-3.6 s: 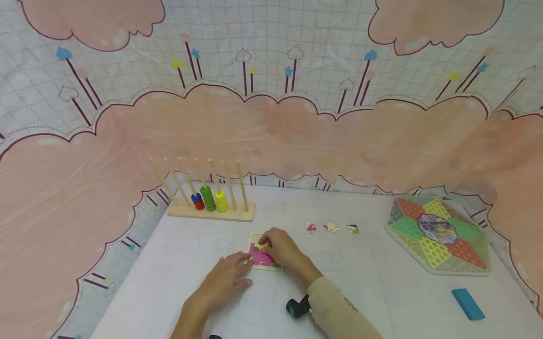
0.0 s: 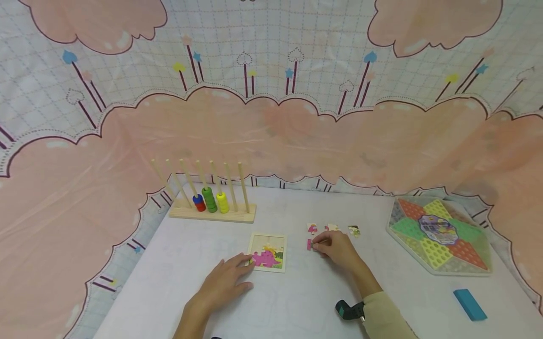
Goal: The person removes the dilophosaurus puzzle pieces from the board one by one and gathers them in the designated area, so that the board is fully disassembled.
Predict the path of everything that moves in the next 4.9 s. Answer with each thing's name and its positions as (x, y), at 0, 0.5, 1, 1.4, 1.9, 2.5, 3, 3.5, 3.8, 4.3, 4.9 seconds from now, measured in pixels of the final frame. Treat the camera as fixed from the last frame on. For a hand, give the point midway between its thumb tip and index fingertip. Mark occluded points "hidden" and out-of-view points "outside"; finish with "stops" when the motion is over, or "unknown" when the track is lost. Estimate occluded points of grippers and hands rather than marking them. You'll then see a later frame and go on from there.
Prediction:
right hand: (308, 245) (307, 245) (307, 245) (306, 245) (306, 246) (306, 248) (307, 248) (307, 246) (303, 244) (273, 248) (262, 251)

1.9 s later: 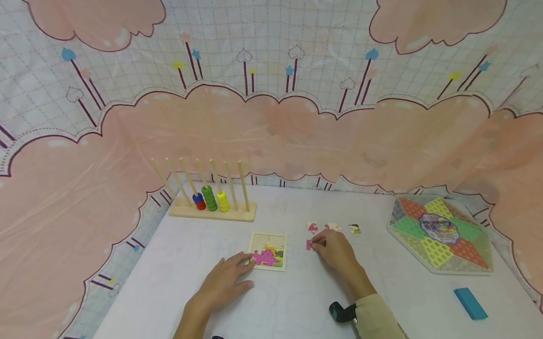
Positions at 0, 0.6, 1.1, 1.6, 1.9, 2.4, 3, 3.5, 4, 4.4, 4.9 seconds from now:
right hand: (306, 244) (306, 247) (307, 246) (307, 245) (303, 242) (273, 246) (262, 249) stops

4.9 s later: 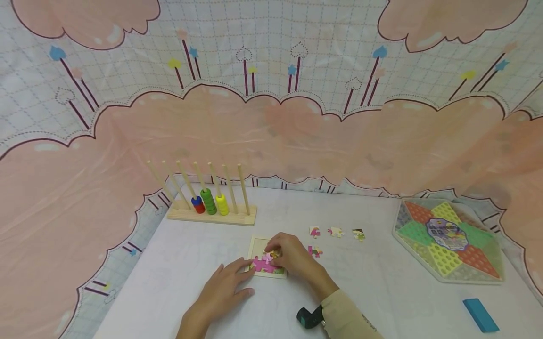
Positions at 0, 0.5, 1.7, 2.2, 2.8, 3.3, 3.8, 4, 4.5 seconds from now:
pink and yellow cross-shaped puzzle piece: (270, 256) (270, 254) (327, 236) (337, 250) stops
right hand: (261, 258) (261, 256) (322, 234) (331, 247) stops

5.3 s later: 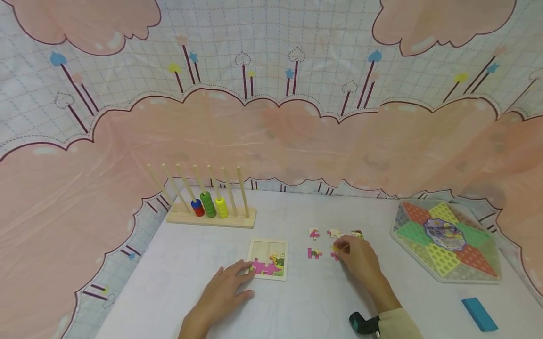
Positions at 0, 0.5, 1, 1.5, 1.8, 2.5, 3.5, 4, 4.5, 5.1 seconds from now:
yellow and green puzzle edge piece: (277, 259) (277, 259) (277, 259) (277, 259) (276, 258) (275, 259) (280, 258) (308, 249) (355, 245) (360, 255)
right hand: (329, 250) (311, 249) (280, 253) (267, 261) (267, 261) (266, 264) (268, 259) (299, 252) (349, 247) (358, 256)

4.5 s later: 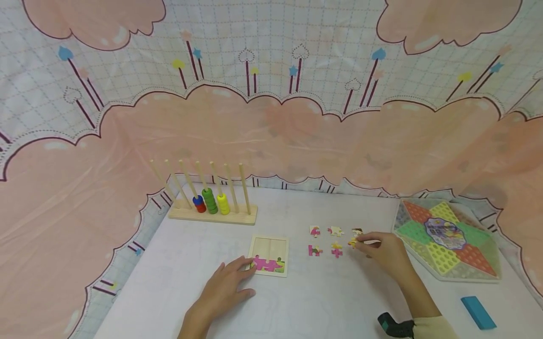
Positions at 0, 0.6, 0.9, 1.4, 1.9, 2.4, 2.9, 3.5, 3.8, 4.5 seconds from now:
yellow and green puzzle edge piece: (356, 242) (360, 252) stops
right hand: (349, 244) (358, 253) (358, 252) (358, 252) (357, 252) (357, 253) (356, 251) (296, 243) (268, 256) (253, 260)

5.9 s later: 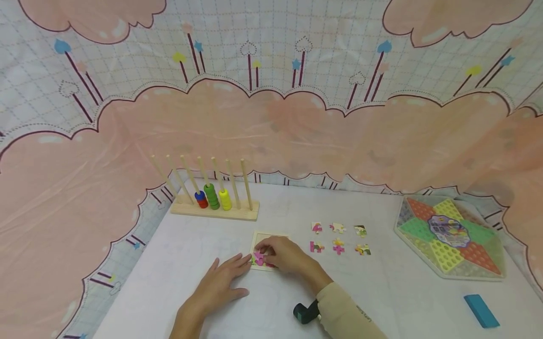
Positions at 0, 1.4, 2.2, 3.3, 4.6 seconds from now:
pink and green puzzle corner piece: (259, 258) (265, 247) (316, 243) (317, 268) (317, 267)
right hand: (253, 254) (259, 241) (306, 242) (310, 264) (310, 266)

